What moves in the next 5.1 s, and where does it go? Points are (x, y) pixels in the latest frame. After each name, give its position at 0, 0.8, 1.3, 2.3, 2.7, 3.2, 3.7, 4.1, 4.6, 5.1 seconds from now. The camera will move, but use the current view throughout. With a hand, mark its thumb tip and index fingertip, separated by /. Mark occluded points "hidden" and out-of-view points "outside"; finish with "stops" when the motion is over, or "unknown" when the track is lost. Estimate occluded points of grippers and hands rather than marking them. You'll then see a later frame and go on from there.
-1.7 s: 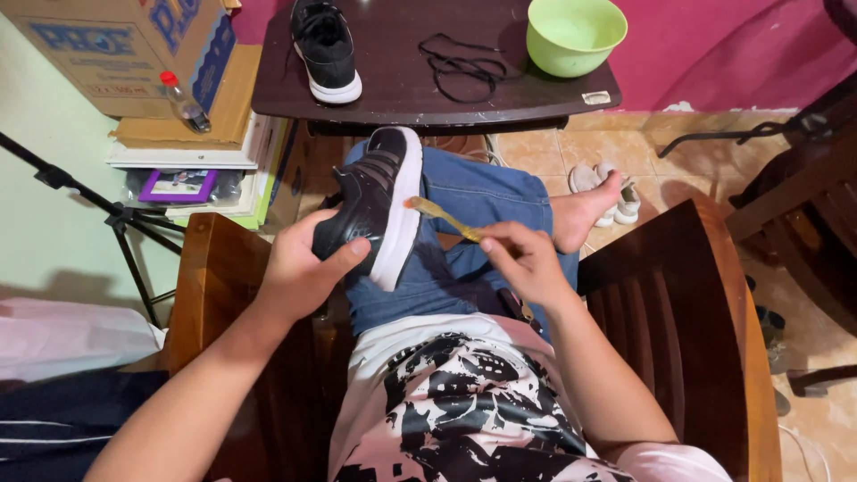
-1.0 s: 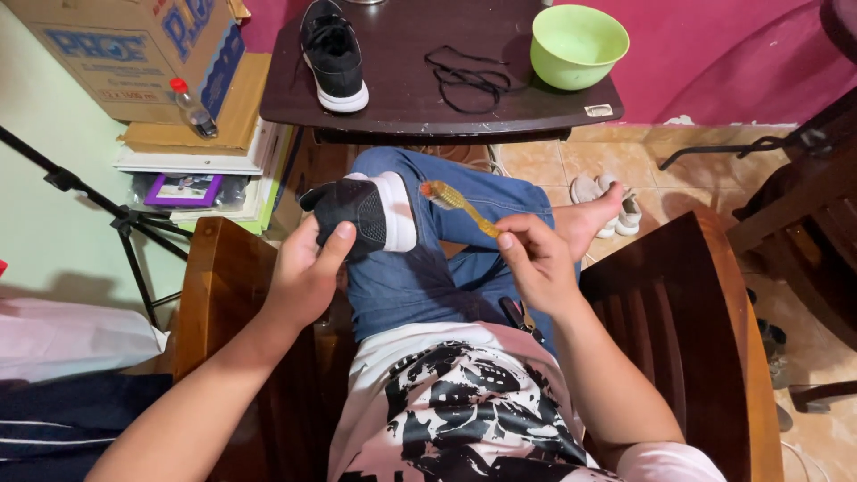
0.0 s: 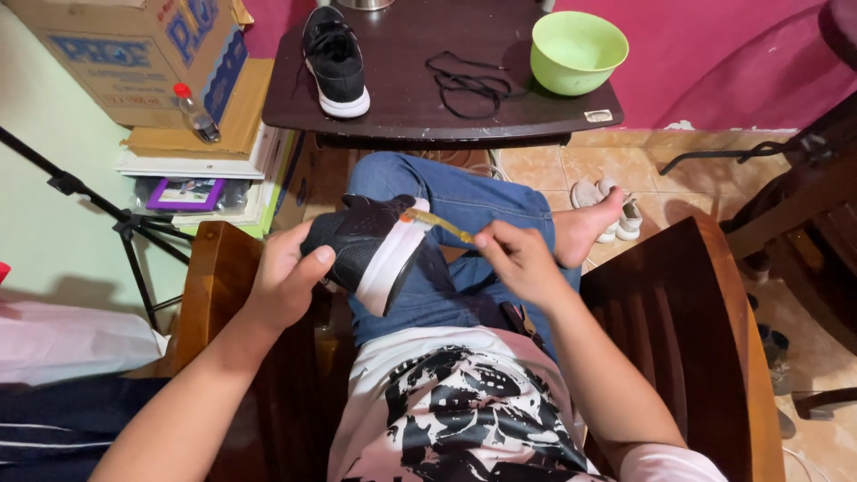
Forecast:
black sneaker with white sole: (368, 249) (342, 248) (338, 242) (342, 248) (350, 249) (345, 248) (347, 251) (352, 256) stops
yellow toothbrush: (445, 225) (425, 260) (436, 236) (387, 269) (397, 280) (409, 257) (438, 247) (448, 254) (410, 266) (377, 285)
left hand: (328, 246)/(345, 248) (273, 220)/(290, 234) (268, 212)/(286, 229) (262, 209)/(289, 233) (273, 211)/(301, 235) (265, 208)/(292, 234) (270, 208)/(298, 234) (283, 220)/(310, 241) stops
right hand: (479, 237)/(480, 253) (445, 275)/(444, 279) (453, 265)/(447, 279) (414, 306)/(411, 311) (423, 308)/(418, 315) (434, 293)/(432, 304) (467, 279)/(468, 292) (479, 281)/(478, 293) (442, 312)/(441, 317) (429, 308)/(427, 308)

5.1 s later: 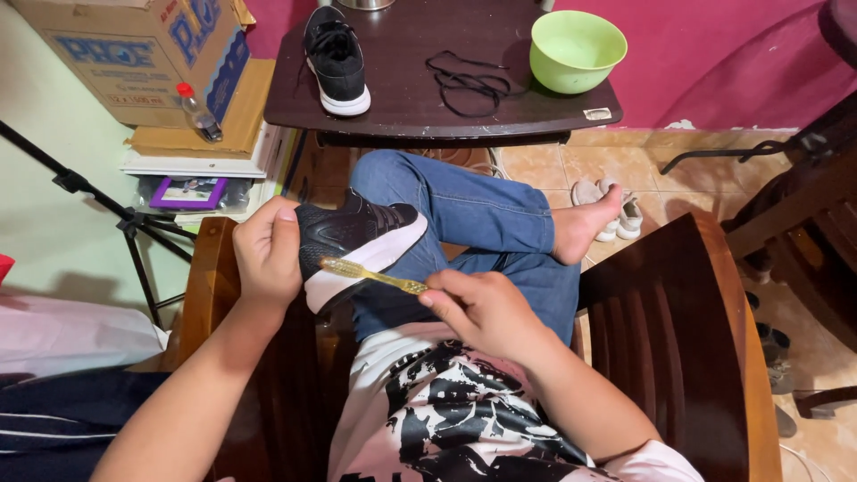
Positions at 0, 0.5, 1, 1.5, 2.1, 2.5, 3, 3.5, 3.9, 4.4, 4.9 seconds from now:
black sneaker with white sole: (355, 242) (348, 240) (336, 229) (329, 228) (330, 231) (334, 232) (334, 232) (340, 234) (335, 233) (337, 233) (372, 249)
yellow toothbrush: (376, 276) (442, 232) (393, 238) (424, 227) (427, 222) (397, 244) (369, 252) (344, 273) (412, 235) (432, 228) (452, 249)
left hand: (283, 210)/(307, 232) (268, 200)/(290, 223) (236, 188)/(290, 204) (223, 186)/(278, 204) (222, 187)/(279, 204) (228, 192)/(284, 208) (232, 194)/(288, 206) (246, 196)/(290, 209) (239, 193)/(286, 204) (241, 193)/(290, 205) (287, 258)/(331, 264)
right hand: (427, 298)/(425, 298) (461, 259)/(456, 271) (416, 283)/(411, 289) (432, 257)/(424, 272) (437, 252)/(427, 268) (409, 292)/(408, 299) (409, 296)/(408, 299) (395, 307)/(396, 306) (434, 275)/(429, 285) (440, 258)/(433, 279) (456, 257)/(445, 276)

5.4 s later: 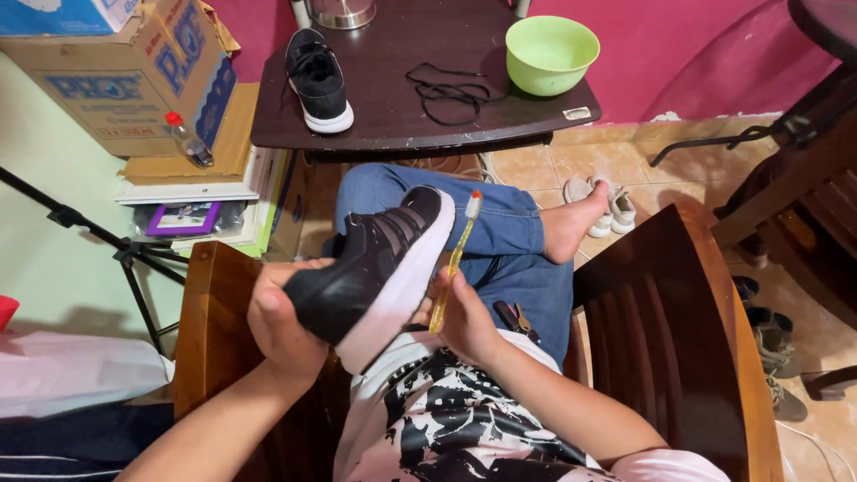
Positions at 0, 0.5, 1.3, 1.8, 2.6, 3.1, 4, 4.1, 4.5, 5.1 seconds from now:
black sneaker with white sole: (378, 274) (437, 257) (474, 253) (465, 245) (454, 215) (454, 227) (387, 232) (386, 235) (377, 241) (350, 220)
yellow toothbrush: (455, 260) (527, 217) (598, 211) (559, 234) (575, 220) (563, 214) (482, 156) (479, 159) (469, 176) (559, 75)
left hand: (259, 298)/(324, 301) (333, 268)/(347, 251) (394, 310)/(393, 272) (420, 309)/(448, 287) (384, 287)/(362, 220) (409, 310)/(385, 237) (403, 289)/(339, 210) (402, 282)/(335, 209) (409, 283)/(317, 207) (378, 269)/(283, 185)
right hand: (456, 274)/(440, 279) (505, 252)/(491, 242) (514, 290)/(543, 217) (524, 239)/(532, 216) (544, 238)/(553, 238) (513, 225)/(538, 228) (427, 211)/(459, 200) (427, 214)/(459, 203) (415, 240)/(450, 224) (571, 109)/(571, 99)

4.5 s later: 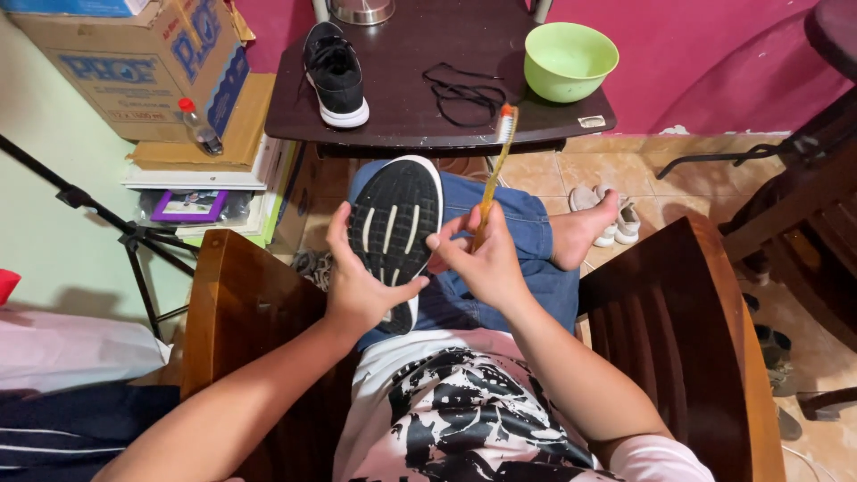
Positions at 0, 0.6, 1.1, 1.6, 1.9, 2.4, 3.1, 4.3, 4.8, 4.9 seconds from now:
black sneaker with white sole: (396, 238) (371, 216) (399, 221) (396, 211) (393, 209) (394, 212) (395, 214) (411, 248) (406, 273) (406, 272)
yellow toothbrush: (493, 178) (580, 84) (585, 70) (582, 52) (597, 63) (601, 81) (605, 83) (502, 194) (515, 227) (511, 244)
left hand: (425, 282)/(337, 201) (396, 267)/(308, 176) (411, 275)/(348, 184) (410, 267)/(345, 171) (411, 262)/(341, 171) (417, 266)/(331, 170) (425, 264)/(340, 175) (396, 301)/(388, 207) (381, 330)/(394, 225) (380, 332)/(394, 224)
right hand: (434, 239)/(470, 225) (591, 118)/(591, 108) (624, 74)/(610, 72) (617, 53)/(610, 63) (630, 71)/(622, 68) (619, 113)/(622, 99) (616, 115)/(624, 100) (547, 199)/(533, 193) (551, 227)/(544, 221) (539, 240)/(536, 234)

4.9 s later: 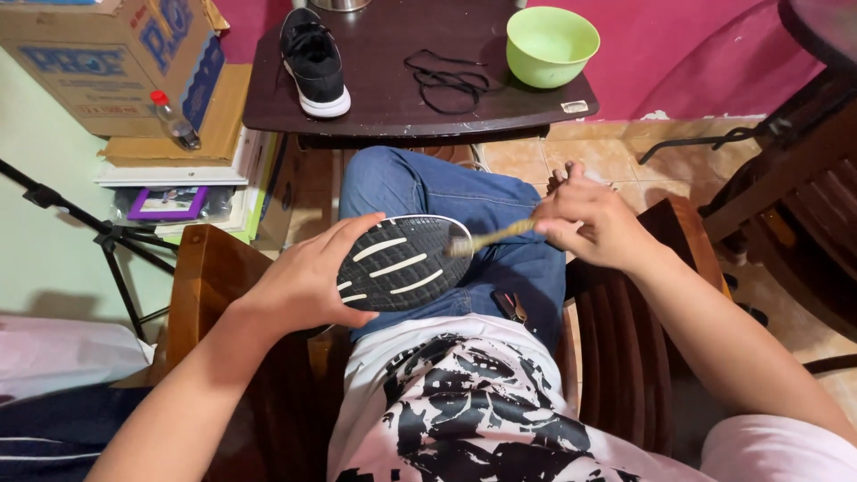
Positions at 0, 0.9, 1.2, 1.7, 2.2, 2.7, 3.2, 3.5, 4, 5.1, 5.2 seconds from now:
black sneaker with white sole: (394, 265) (388, 254) (388, 255) (384, 247) (387, 242) (386, 241) (395, 251) (391, 251) (383, 243) (402, 268) (397, 268)
yellow toothbrush: (498, 234) (499, 228) (496, 222) (490, 227) (476, 227) (492, 198) (467, 220) (479, 204) (481, 197) (450, 231) (467, 227)
left hand: (370, 326)/(381, 217) (371, 319)/(365, 205) (372, 317)/(367, 205) (372, 308)/(359, 200) (378, 297)/(360, 198) (377, 296)/(357, 200) (387, 303)/(370, 210) (387, 298)/(368, 211) (381, 292)/(354, 201) (399, 313)/(390, 224) (394, 313)/(385, 225)
right hand: (526, 229)/(523, 223) (531, 226)/(529, 220) (531, 221)/(528, 212) (521, 225)/(524, 219) (522, 229)/(522, 223) (532, 211)/(530, 202) (509, 233)/(504, 224) (521, 221)/(515, 210) (517, 220)/(509, 212) (497, 241)/(492, 231) (502, 233)/(497, 226)

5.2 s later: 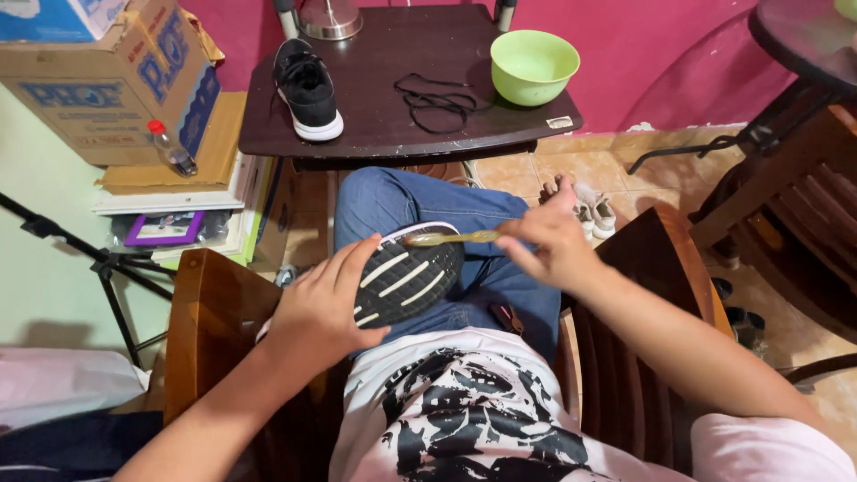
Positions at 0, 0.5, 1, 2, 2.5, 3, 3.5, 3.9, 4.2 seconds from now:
yellow toothbrush: (457, 238) (471, 238) (484, 226) (483, 235) (485, 232) (473, 238) (463, 249) (478, 233) (483, 229)
left hand: (389, 326)/(378, 239) (386, 333)/(382, 242) (381, 330)/(377, 237) (380, 338)/(374, 237) (381, 340)/(377, 238) (382, 336)/(376, 238) (388, 334)/(371, 233) (384, 332)/(366, 227) (381, 330)/(362, 222)
right hand: (491, 242)/(486, 236) (501, 240)/(497, 232) (521, 226)/(517, 215) (517, 233)/(511, 225) (520, 225)/(518, 218) (510, 235)/(513, 228) (495, 246)/(499, 239) (512, 229)/(517, 225) (518, 222)/(526, 221)

